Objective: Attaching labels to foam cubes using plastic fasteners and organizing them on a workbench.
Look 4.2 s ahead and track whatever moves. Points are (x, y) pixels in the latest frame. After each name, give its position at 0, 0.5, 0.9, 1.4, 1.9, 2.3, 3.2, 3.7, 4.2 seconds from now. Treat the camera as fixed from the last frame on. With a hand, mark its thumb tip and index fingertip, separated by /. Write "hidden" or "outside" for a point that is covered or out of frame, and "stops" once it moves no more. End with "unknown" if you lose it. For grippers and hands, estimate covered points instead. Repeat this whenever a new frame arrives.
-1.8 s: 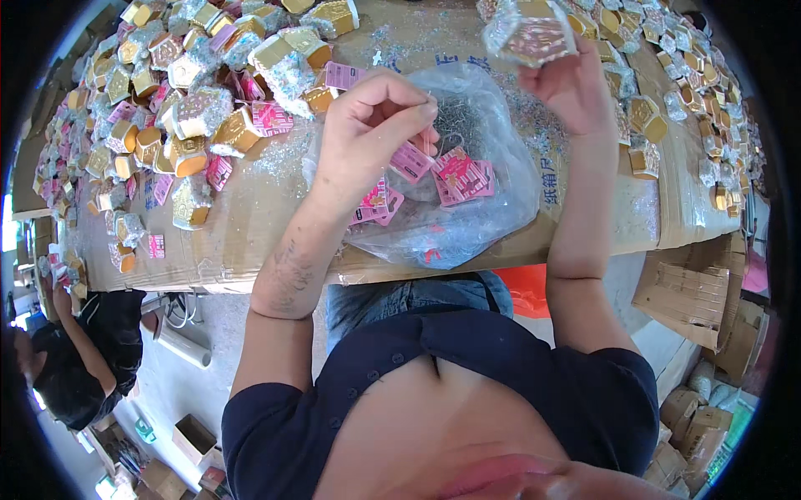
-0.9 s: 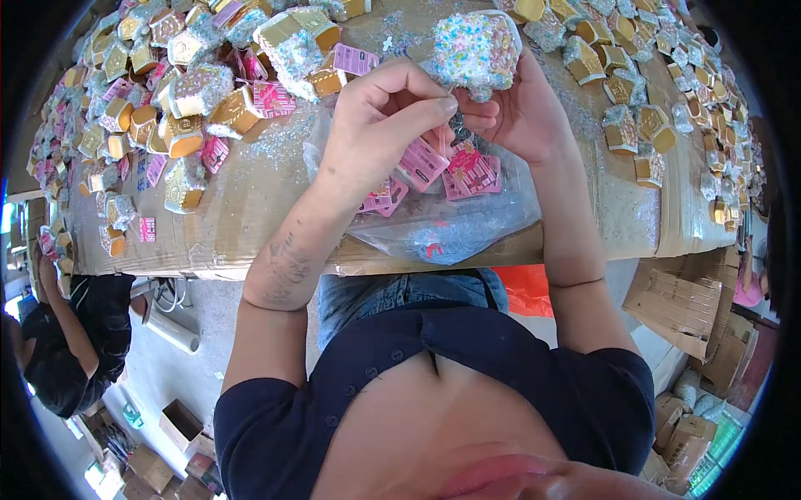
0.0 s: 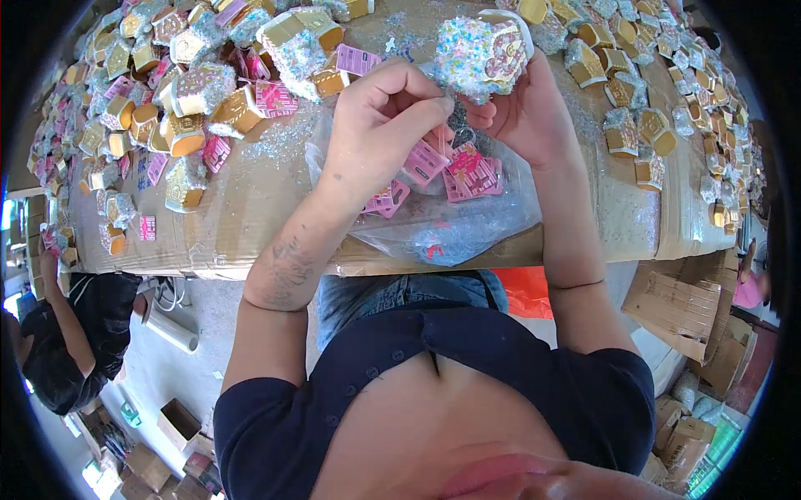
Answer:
pink label tag: (424, 161) (419, 148) (414, 137) (409, 125) hidden hidden hidden hidden hidden
pink label tag: hidden hidden hidden hidden (391, 120) (397, 122) (399, 68) (452, 86) (451, 124)
left hand: (448, 106)/(440, 110) (442, 100)/(433, 95) (450, 115)/(446, 111) (454, 116)/(440, 82) (325, 10)/outside (398, 136)/(400, 96) (380, 41)/(419, 48) (452, 88)/(459, 47) (457, 114)/(451, 66)
right hand: (518, 44)/(465, 43) (545, 39)/(493, 30) (540, 38)/(492, 34) (523, 39)/(472, 47) (464, 92)/(466, 93) (461, 119)/(462, 110) (464, 91)/(462, 87) (471, 84)/(457, 86) (473, 87)/(462, 94)

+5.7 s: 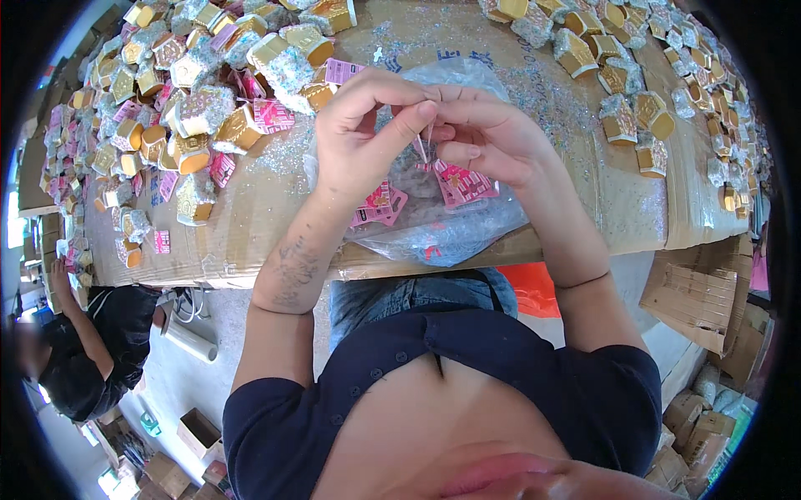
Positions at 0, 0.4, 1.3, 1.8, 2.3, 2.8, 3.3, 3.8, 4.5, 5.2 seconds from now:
glittery gingerbread house ornament: (652, 115) (602, 94) (471, 69) (470, 72) (473, 77) (467, 77) (465, 79) (474, 79) (467, 84) (471, 88)
pink label tag: (424, 144) (422, 113) (414, 170) (407, 180) (407, 184) hidden hidden hidden (412, 168) (403, 173)
left hand: (429, 112)/(422, 103) (390, 89)/(389, 87) (443, 119)/(445, 114) (440, 117)/(444, 119) (447, 121)/(446, 123) (430, 119)/(430, 114) (427, 116)/(424, 113) (439, 116)/(433, 107) (435, 117)/(428, 109) (431, 106)/(425, 99)
right hand: (437, 103)/(429, 116) (625, 50)/(671, 54) (512, 39)/(475, 30) (512, 41)/(480, 22) (511, 54)/(486, 22) (496, 54)/(483, 33) (503, 53)/(488, 32) (508, 39)/(481, 43) (518, 32)/(466, 55) (527, 37)/(455, 61)

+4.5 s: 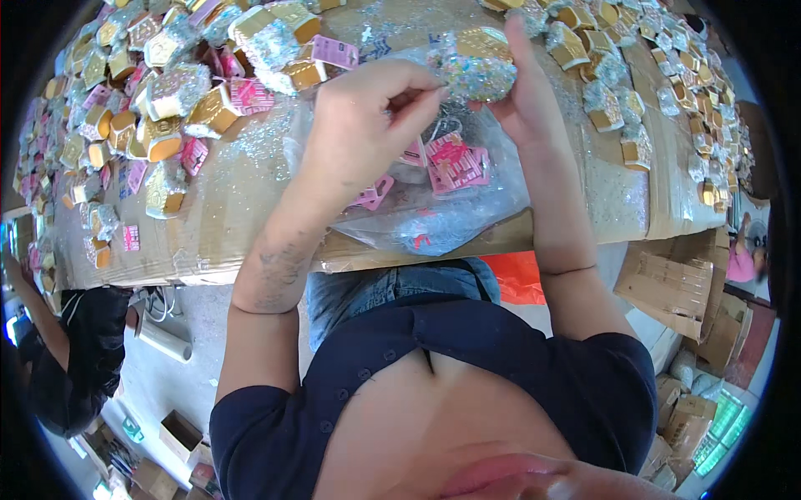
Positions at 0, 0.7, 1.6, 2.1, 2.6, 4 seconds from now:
glittery gingerbread house ornament: (474, 66) (479, 70) (476, 60) (474, 62) (475, 65) (328, 9)
pink label tag: (412, 151) (402, 157) (397, 140) (419, 124) (407, 155) (369, 78)
left hand: (435, 99)/(428, 90) (434, 86)/(427, 79) (416, 65)/(405, 46) (419, 80)/(418, 70) (414, 91)/(413, 82) (389, 52)/outside
right hand: (524, 21)/(465, 39) (534, 26)/(454, 44) (549, 34)/(463, 37) (548, 32)/(461, 39) (543, 35)/(473, 37) (500, 32)/(458, 48)

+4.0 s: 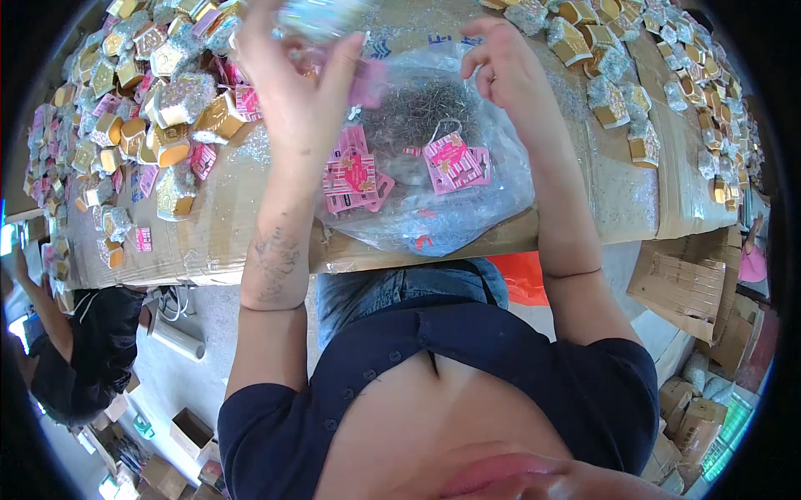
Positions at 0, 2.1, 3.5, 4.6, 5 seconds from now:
glittery gingerbread house ornament: (319, 18) (227, 72) stops
pink label tag: (350, 175) (365, 145) (390, 84) (378, 78) (389, 87)
thin metal hook fastener: hidden hidden (444, 83) (459, 49) (440, 65)
left hand: (382, 56)/outside (371, 160)/(380, 115) (379, 71)/(385, 53) (378, 67)/(386, 47) (387, 64)/(385, 56)
right hand: (492, 30)/(454, 48) (441, 86)/(451, 78) (450, 66)/(447, 64) (474, 44)/(458, 48) (455, 59)/(441, 61)

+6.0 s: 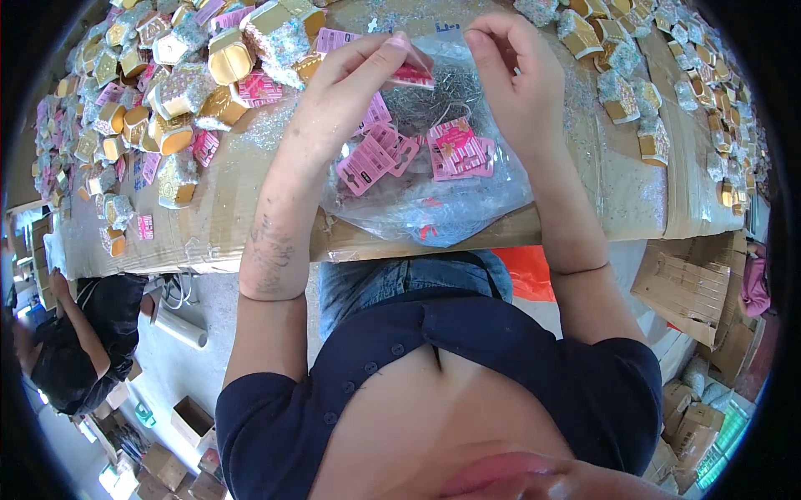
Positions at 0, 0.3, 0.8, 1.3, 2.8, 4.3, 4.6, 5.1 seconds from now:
pink label tag: (412, 70) (414, 72) (438, 107) (452, 101) (421, 138) (362, 96) (373, 106) (391, 123)
thin metal hook fastener: (463, 34) (442, 49) (454, 68) (453, 60) (441, 73) (414, 60) (411, 59) (406, 56)
left hand: (399, 42)/(422, 57) (396, 36)/(426, 48) (405, 58)/(441, 53) (434, 73)/(459, 64) (426, 77)/(438, 77) (412, 75)/(407, 61) stops
right hand: (469, 38)/(472, 29) (453, 53)/(451, 43) (471, 51)/(454, 50) (474, 66)/(479, 57) (456, 68)/(467, 46) (450, 84)/(458, 2) (466, 68)/(452, 13) (472, 58)/(450, 21)

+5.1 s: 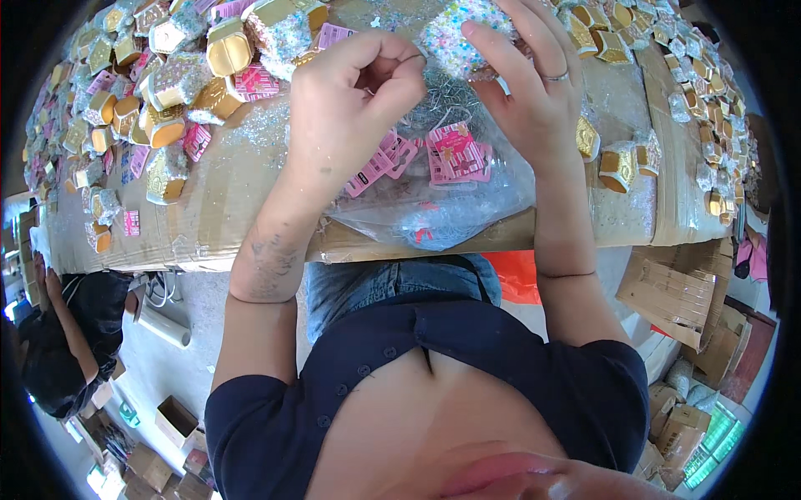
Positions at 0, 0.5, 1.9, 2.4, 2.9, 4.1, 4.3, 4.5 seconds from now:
pink label tag: (395, 124) (410, 142) (368, 80) (381, 81) (394, 82) (432, 157) (431, 154) (425, 143)
glittery gingerbread house ornament: (468, 40) (472, 42) (471, 60) (467, 53) (468, 51) (455, 68) stops
thin metal hook fastener: (414, 57) (425, 67) (427, 48) (414, 38) hidden (465, 98) (462, 92) hidden
left hand: (414, 74)/(411, 63) (417, 62)/(418, 74) (410, 59)/(411, 44) (396, 29)/(395, 13) (393, 40)/(400, 30) (448, 106)/(456, 100) (448, 96)/(458, 94) (453, 96)/(457, 88)
right hand: (481, 64)/(467, 27) (488, 58)/(475, 39) (470, 103)/(465, 20) (444, 84)/outside (448, 79)/(476, 10) (476, 96)/(470, 81) (470, 90)/(468, 77) (469, 88)/(471, 78)

